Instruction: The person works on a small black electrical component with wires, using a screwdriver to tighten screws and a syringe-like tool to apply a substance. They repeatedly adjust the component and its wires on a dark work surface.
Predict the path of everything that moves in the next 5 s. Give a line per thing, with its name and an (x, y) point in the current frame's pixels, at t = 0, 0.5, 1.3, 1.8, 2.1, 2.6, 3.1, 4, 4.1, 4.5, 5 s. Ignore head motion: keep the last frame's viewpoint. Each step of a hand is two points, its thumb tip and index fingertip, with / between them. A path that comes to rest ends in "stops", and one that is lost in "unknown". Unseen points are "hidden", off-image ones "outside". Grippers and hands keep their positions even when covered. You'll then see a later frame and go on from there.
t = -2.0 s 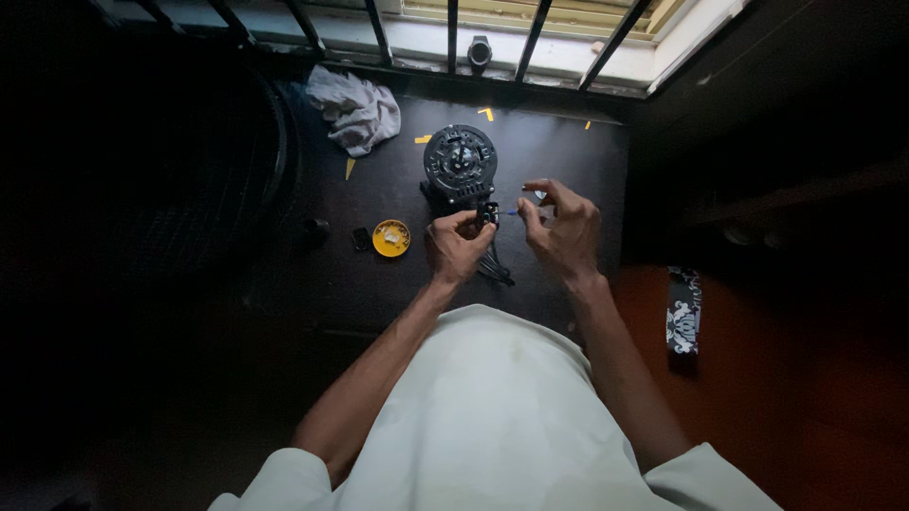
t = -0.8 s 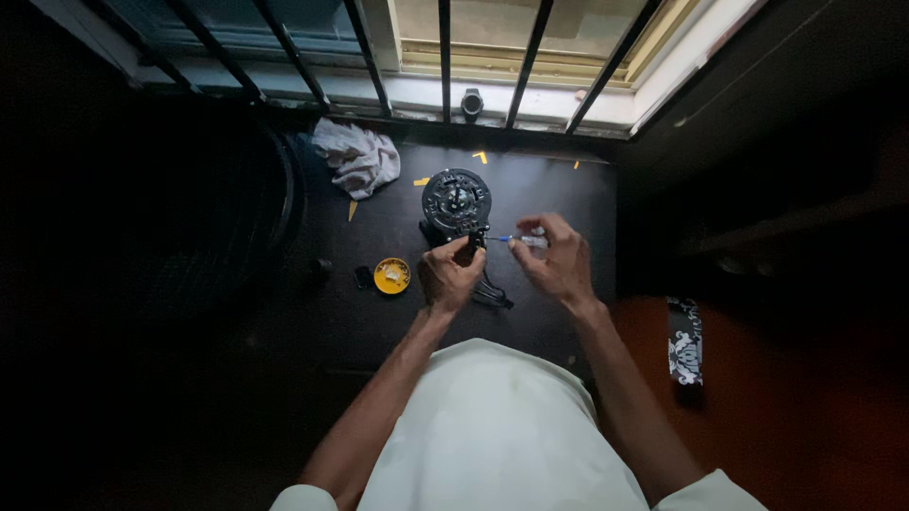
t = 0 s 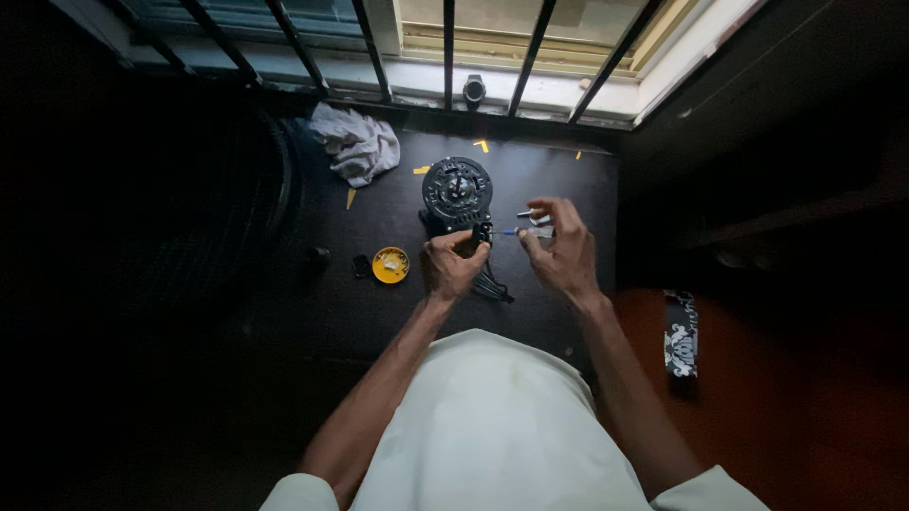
black electrical plug with cord: (481, 233) (484, 237) (484, 242) (483, 246) (484, 248) (487, 246) (480, 246) (403, 270) (389, 274) (365, 286) (394, 264)
small blue and clear screwdriver: (525, 231) (530, 238) (521, 253) (517, 255) (514, 256) (520, 261) (521, 267) (507, 268) stops
left hand: (486, 243)/(480, 241) (488, 247)/(485, 244) (488, 252)/(484, 249) (487, 252)/(484, 253) (485, 254)/(477, 262) (490, 256)/(482, 256) (484, 254)/(481, 249) (409, 276)/(413, 275) (396, 280)/(400, 280) (370, 292)/(374, 294) (397, 270)/(399, 270)
right hand: (523, 230)/(529, 210) (526, 230)/(529, 229) (521, 249)/(517, 248) (515, 262)/(517, 251) (515, 263)/(515, 258) (517, 266)/(517, 256) (516, 255)/(511, 257) (485, 255)/(481, 245) (452, 258)/(446, 251) (428, 250)/(432, 252) (441, 251)/(438, 246)

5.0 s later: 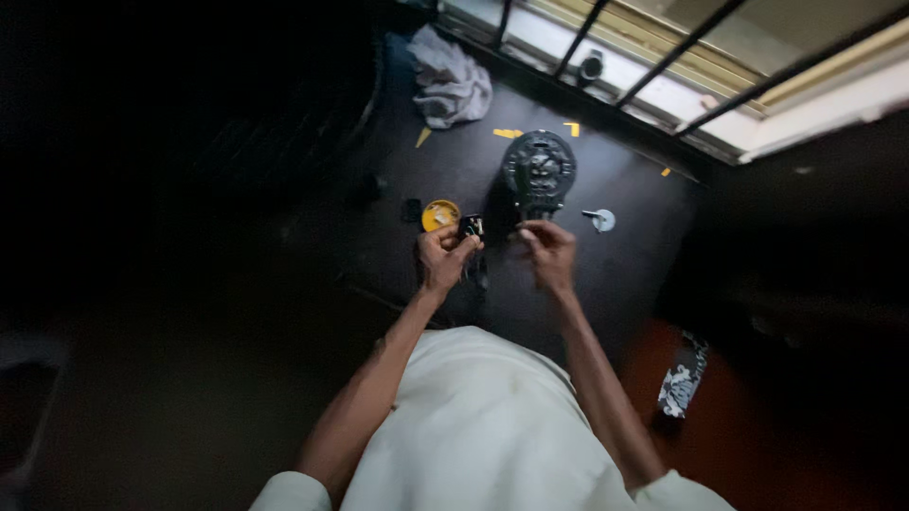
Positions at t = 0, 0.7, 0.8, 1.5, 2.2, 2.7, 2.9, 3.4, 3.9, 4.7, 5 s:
black electrical plug with cord: (473, 227) (578, 230) (571, 227) (563, 212) (564, 218) (565, 219) (563, 220) (562, 222) (560, 222) (563, 227) (562, 229)
black-handled screwdriver: (525, 238) (626, 275) (632, 270) (638, 249) (630, 254) (613, 249) (610, 245) (620, 251) (627, 251) stops
left hand: (475, 235)/(476, 235) (577, 241)/(578, 238) (572, 238)/(573, 236) (565, 224)/(558, 222) (567, 229)/(559, 227) (566, 230)/(559, 226) (566, 231)/(559, 227) (564, 234)/(558, 230) (564, 233)/(552, 217) (566, 239)/(557, 233) (565, 239)/(559, 235)
right hand: (523, 231)/(521, 224) (648, 250)/(637, 251) (634, 258)/(629, 252) (656, 261)/(642, 254) (652, 247)/(632, 257) (634, 248)/(620, 253) (631, 247)/(624, 249) (625, 248)/(637, 247) (626, 251)/(644, 243) (635, 248)/(662, 231) (631, 250)/(648, 240)

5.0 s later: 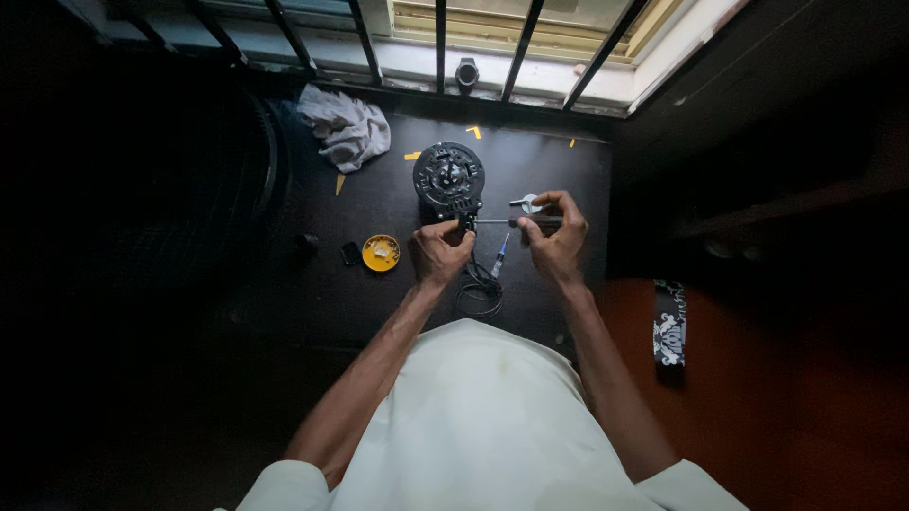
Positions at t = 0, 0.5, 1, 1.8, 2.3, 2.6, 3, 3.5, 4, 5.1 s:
right hand: (522, 218)/(533, 204) (519, 226)/(542, 196) (528, 206)/(536, 202) (521, 231)/(525, 198) (524, 214)/(533, 201) (524, 225)/(538, 187) (526, 215)/(534, 201) (527, 230)/(541, 194) (530, 223)/(537, 203) (517, 224)/(516, 216)

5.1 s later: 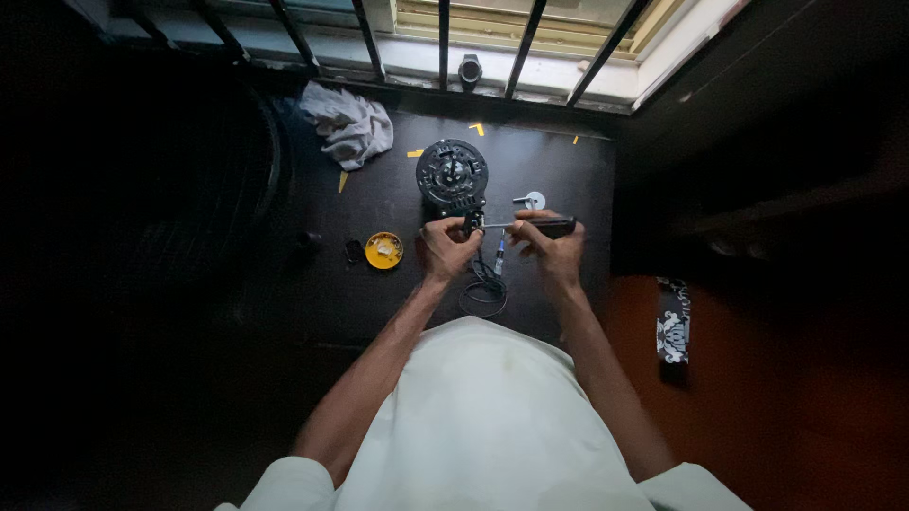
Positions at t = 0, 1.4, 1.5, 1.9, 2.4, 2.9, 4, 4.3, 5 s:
black electrical plug with cord: (473, 223) (475, 222) (475, 222) (476, 223) (470, 224) (469, 224) (460, 225) (463, 233) (483, 204)
black-handled screwdriver: (530, 224) (528, 227) (529, 227) (524, 227) (517, 226) (516, 227) (533, 243) (526, 237) (520, 220)
left hand: (480, 230)/(476, 233) (482, 232)/(477, 232) (481, 232)/(478, 232) (482, 232)/(476, 229) (476, 232)/(469, 231) (475, 232)/(467, 235) (464, 238)/(465, 234) (469, 249)/(466, 236) (485, 218)/(487, 207)
right hand: (520, 223)/(520, 215) (516, 225)/(516, 218) (517, 224)/(517, 217) (512, 227)/(521, 213) (520, 223)/(521, 213) (522, 214)/(521, 208) (524, 240)/(536, 244) (523, 246)/(535, 243) (492, 242)/(491, 247)

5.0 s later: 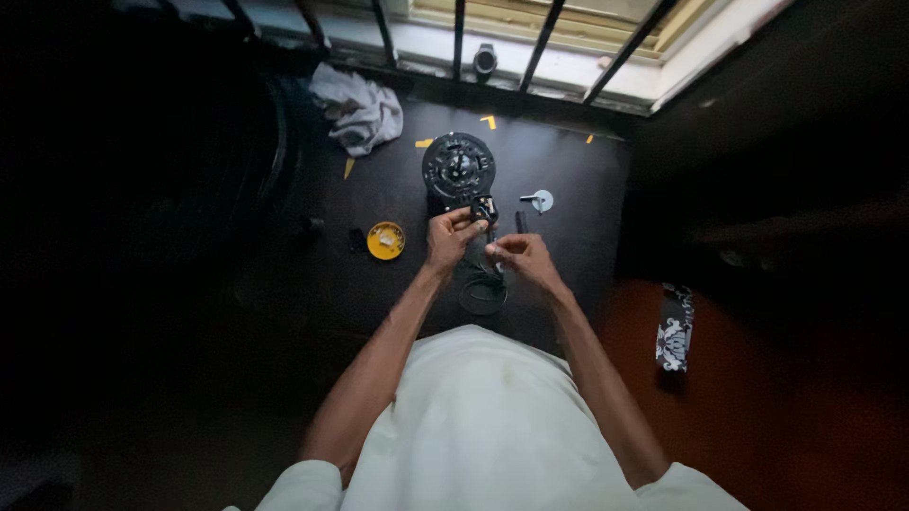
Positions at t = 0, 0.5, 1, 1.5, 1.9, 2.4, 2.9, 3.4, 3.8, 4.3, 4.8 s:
black electrical plug with cord: (483, 210) (491, 212) (489, 216) (487, 223) (495, 219) (481, 224) (438, 244) (446, 242) (416, 249) (358, 274) (383, 253)
left hand: (483, 225)/(486, 213) (488, 226)/(494, 215) (483, 219)/(490, 227) (481, 222)/(486, 232) (492, 228)/(497, 232) (486, 232)/(486, 234) (442, 250)/(446, 253) (453, 253)/(452, 248) (424, 258)/(426, 260) (369, 278)/(369, 279) (394, 260)/(392, 261)
right hand: (489, 250)/(488, 254) (501, 236)/(505, 248) (497, 238)/(497, 244) (493, 238)/(494, 250) (505, 235)/(505, 248) (495, 239)/(495, 248) (456, 261)/(458, 263) (466, 259)/(466, 262) (444, 253)/(445, 259) (392, 232)/(413, 226) (424, 233)/(430, 235)

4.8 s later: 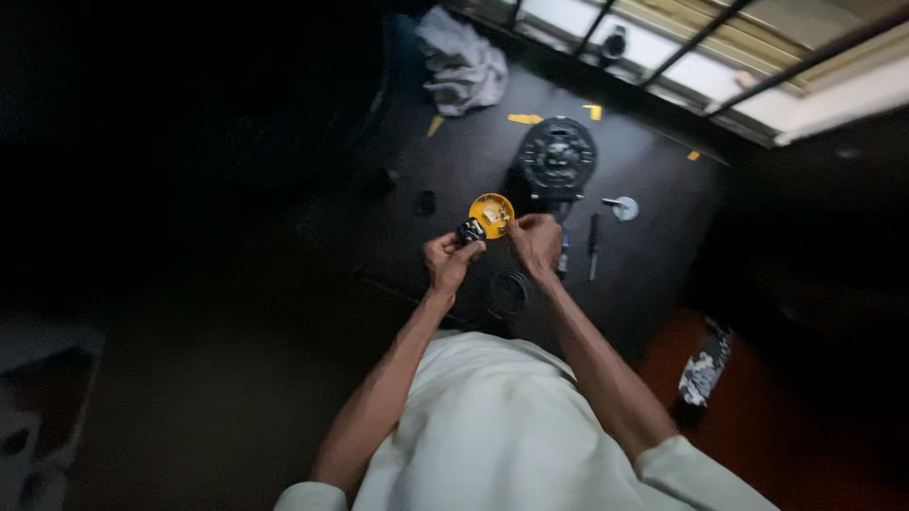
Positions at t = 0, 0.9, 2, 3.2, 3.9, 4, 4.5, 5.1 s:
black electrical plug with cord: (472, 231) (603, 243) (605, 247) (616, 257) (615, 260) (614, 254) (607, 246) (608, 246)
yellow dish of small parts: (491, 216) (640, 287) (650, 296) stops
left hand: (481, 242)/(479, 242) (600, 261)/(601, 248) (603, 260)/(605, 242) (605, 279)/(615, 252) (610, 268)/(612, 256) (607, 261)/(608, 254) (604, 254)/(604, 251) (604, 254)/(602, 253)
right hand: (513, 220)/(517, 223) (640, 295)/(633, 299) (638, 280)/(638, 279) (625, 273)/(625, 270) (628, 272)/(625, 275) (625, 274)/(621, 276) (602, 278)/(599, 284) (606, 274)/(599, 283)

